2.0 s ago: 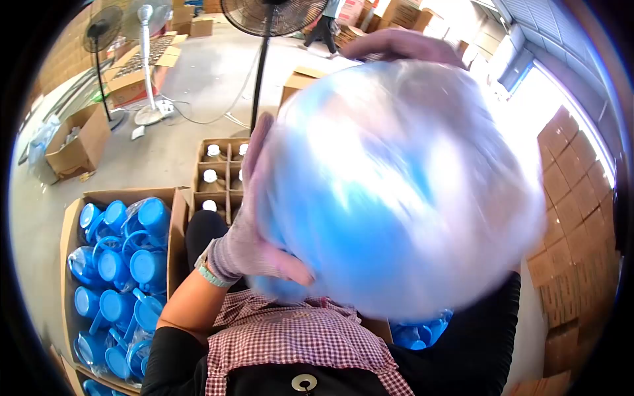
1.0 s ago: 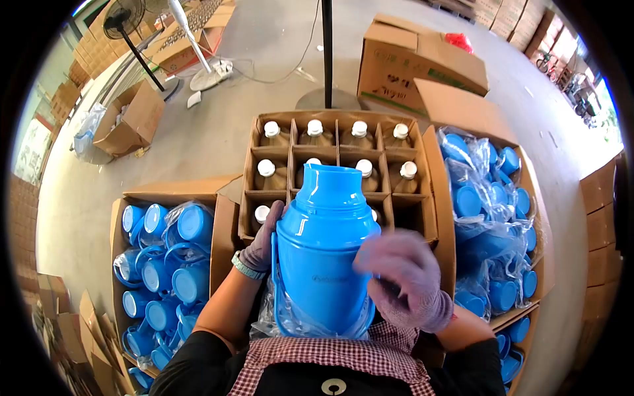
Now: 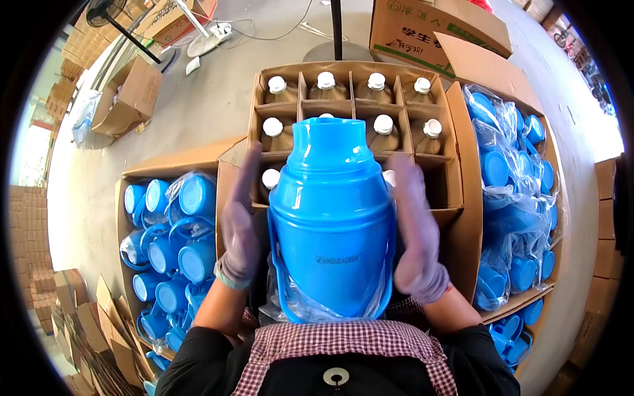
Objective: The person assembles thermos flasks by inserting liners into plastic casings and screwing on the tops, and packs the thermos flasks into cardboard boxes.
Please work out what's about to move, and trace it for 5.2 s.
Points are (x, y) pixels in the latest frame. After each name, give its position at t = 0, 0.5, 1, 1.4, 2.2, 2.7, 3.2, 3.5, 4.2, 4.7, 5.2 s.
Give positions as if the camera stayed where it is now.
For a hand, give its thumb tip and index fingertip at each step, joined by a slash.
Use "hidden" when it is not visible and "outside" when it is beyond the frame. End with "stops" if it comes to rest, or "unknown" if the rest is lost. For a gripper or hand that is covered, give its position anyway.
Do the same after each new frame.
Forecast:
blue thermos casing in clear plastic bag: (331, 265) (337, 263) (338, 268) (336, 269) (336, 269) (336, 269) (336, 269) (336, 269) (334, 274) (322, 288) (314, 383)
blue thermos screw top: (330, 168) (337, 169) (335, 167) (335, 171) (205, 113) (195, 207) (330, 104) (338, 164) (328, 173) (320, 180) (336, 330)
silver glass thermos liner: (389, 184) (389, 184) (389, 184) (389, 184) (461, 72) (330, 104) (317, 206) (317, 183) (315, 127) (298, 133) outside
left hand: (249, 212)/(283, 181) (267, 227)/(276, 193) (274, 285)/(297, 263) (275, 168)/(287, 131) (205, 79)/(241, 67) (147, 161)/(219, 169) (267, 71)/(327, 70) (294, 132)/(350, 123) (298, 175)/(323, 137) (296, 158)/(348, 138) (282, 336)/(247, 235)
right hand: (390, 242)/(385, 172) (409, 210)/(402, 159) (399, 192)/(385, 170) (402, 173)/(397, 155) unknown

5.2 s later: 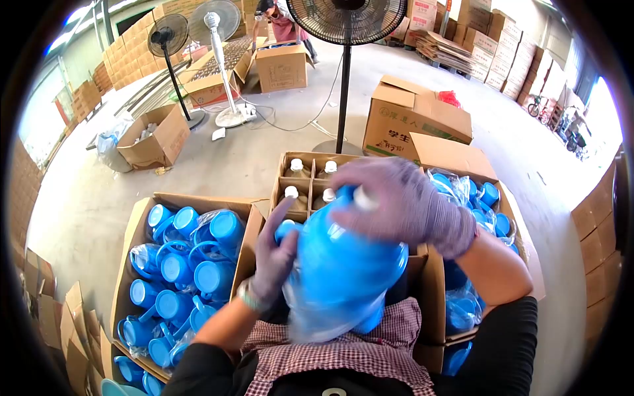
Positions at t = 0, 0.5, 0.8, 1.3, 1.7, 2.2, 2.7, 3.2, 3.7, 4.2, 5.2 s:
blue thermos casing in clear plastic bag: (335, 292) (321, 329) (291, 344) (310, 322) (317, 309) (319, 301) (338, 308) (347, 325) (326, 271) (329, 279) (339, 282)
blue thermos screw top: (352, 233) (373, 275) (353, 314) (351, 264) (366, 260) (367, 249) (363, 251) (368, 274) (216, 209) (208, 198) (228, 204)
silver glass thermos liner: (365, 200) hidden hidden hidden hidden hidden hidden (389, 243) hidden hidden hidden
left hand: (323, 243)/(309, 203) (343, 325)/(336, 263) (302, 325)/(331, 262) (325, 324)/(324, 260) (355, 319)/(335, 260) (365, 325)/(329, 259) (347, 303)/(322, 248) (330, 312)/(316, 257) (209, 259)/(233, 240) (202, 271)/(239, 245) (221, 283)/(261, 261)
right hand: (342, 212)/(343, 190) (381, 253)/(373, 241) (355, 326)/(335, 284) (351, 257)/(351, 226) (364, 234)/(362, 221) (360, 228)/(365, 199) (354, 231)/(359, 209) (360, 277)/(379, 221) (387, 309)/(402, 291) (403, 299)/(387, 271) (390, 308)/(377, 286)

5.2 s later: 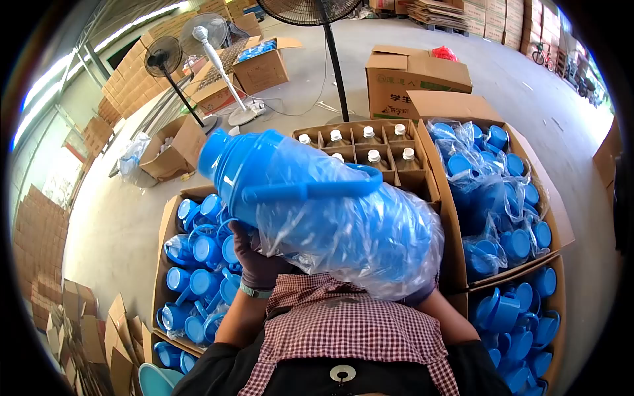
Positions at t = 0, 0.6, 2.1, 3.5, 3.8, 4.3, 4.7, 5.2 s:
blue thermos casing in clear plastic bag: (337, 220) (340, 214) (372, 227) (484, 204) (482, 188) (482, 192) (472, 203) (472, 220)
blue thermos screw top: (230, 163) (225, 154) (415, 247) (520, 198) (502, 156) (509, 175) (463, 168) (468, 203)
silver glass thermos liner: hidden hidden (441, 255) (529, 190) hidden hidden hidden (470, 201)
left hand: (228, 226)/(260, 203) (226, 217)/(250, 195) (357, 255)/(369, 229) (300, 215)/(310, 204) (307, 217)/(314, 208) (289, 212)/(297, 205) (304, 208)/(311, 201) (275, 210)/(280, 205)
right hand: (393, 243)/(380, 225) (405, 253)/(394, 225) (439, 259)/(453, 235) (529, 210)/(518, 178) (514, 165)/(497, 148) (517, 180)/(507, 165) (466, 181)/(459, 171) (493, 178)/(488, 171)

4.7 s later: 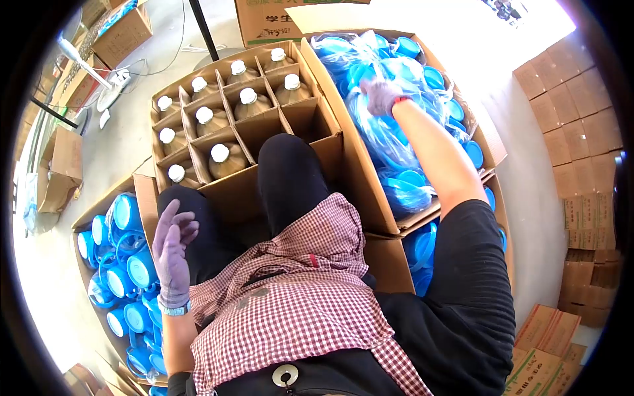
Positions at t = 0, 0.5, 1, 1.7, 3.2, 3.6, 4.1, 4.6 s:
blue thermos casing in clear plastic bag: (386, 134) (388, 150) stops
blue thermos screw top: (369, 91) (381, 132) (381, 132) hidden hidden hidden hidden hidden
blue thermos casing in clear plastic bag: hidden hidden hidden (411, 134) (174, 303) (246, 222) (223, 226) (210, 200)
blue thermos screw top: hidden hidden hidden (411, 115) (79, 169) (297, 163) (175, 154) (178, 133)
left hand: (168, 225)/(174, 204) (144, 230)/(149, 215) (156, 210)/(160, 196) (160, 211)/(164, 196) (130, 288)/(127, 150) (217, 277)/(222, 224) (235, 318)/(228, 274) (142, 159)/(173, 147)
right hand: (373, 106)/(363, 95) (410, 100)/(403, 92) (423, 89)/(445, 74) (412, 109)/(421, 100) (54, 176)/(33, 221) (243, 338)/(174, 334) (216, 173)/(208, 121) (206, 146)/(208, 107)

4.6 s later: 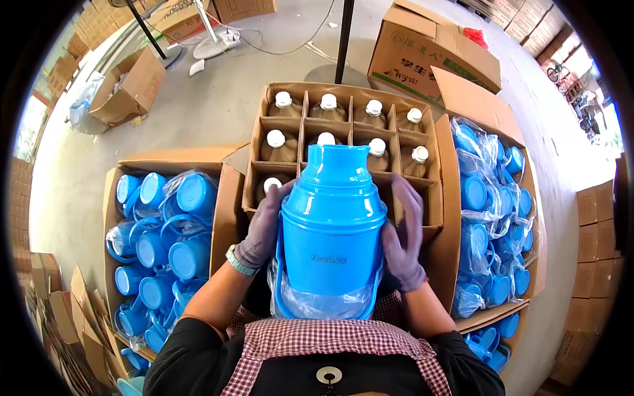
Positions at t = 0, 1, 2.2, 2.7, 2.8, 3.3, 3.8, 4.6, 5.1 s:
blue thermos screw top: (335, 186) (337, 185) (227, 142) (193, 195) (201, 176) (198, 193) (225, 130) (329, 187) (328, 189)
silver glass thermos liner: hidden hidden (325, 195) (352, 151) (360, 112) (332, 96) (327, 193) (327, 164) (326, 145)
left hand: (269, 184)/(303, 180) (271, 234)/(288, 195) (181, 141)/(218, 119) (147, 180)/(193, 147) (154, 148)/(208, 121) (163, 163)/(218, 150) (179, 116)/(246, 95) (295, 167)/(325, 143) (306, 174)/(322, 157)
right hand: (383, 242)/(387, 184) (404, 225)/(387, 181) (318, 195)/(309, 185) (353, 141)/(345, 103) (363, 81)/(357, 37) (340, 7)/outside (305, 143)/(322, 142) (328, 192)/(329, 116) (346, 200)/(336, 123)

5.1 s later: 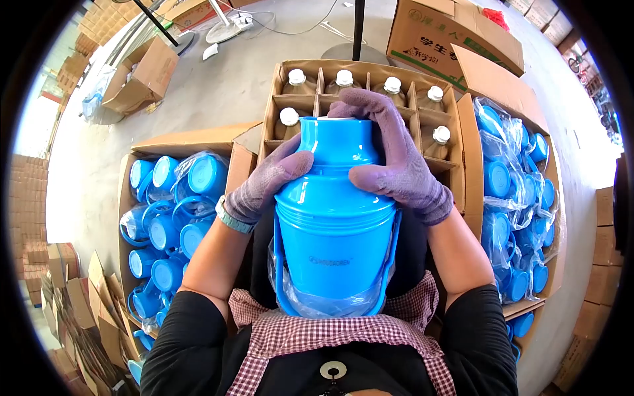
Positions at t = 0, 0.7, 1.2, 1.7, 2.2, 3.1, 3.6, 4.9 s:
blue thermos casing in clear plastic bag: (334, 262) (331, 263) (354, 262) (343, 264) (353, 260) (276, 344) (276, 368) (265, 368)
blue thermos screw top: (335, 166) (341, 170) (362, 175) (354, 175) (359, 170) (326, 387) outside outside
silver glass thermos liner: (335, 119) (345, 119) (365, 123) (362, 121) (359, 117) outside hidden outside
left hand: (307, 149)/(331, 132) (275, 170)/(300, 174) (347, 244)/(337, 209) (287, 181)/(304, 178) (359, 243)/(348, 204) (307, 274)/(343, 220) outside/(314, 343) outside/(259, 344)
right hand: (352, 178)/(344, 94) (359, 236)/(361, 202) (413, 183)/(404, 183) (403, 217)/(405, 191) (388, 159)/(370, 158) outside outside unknown

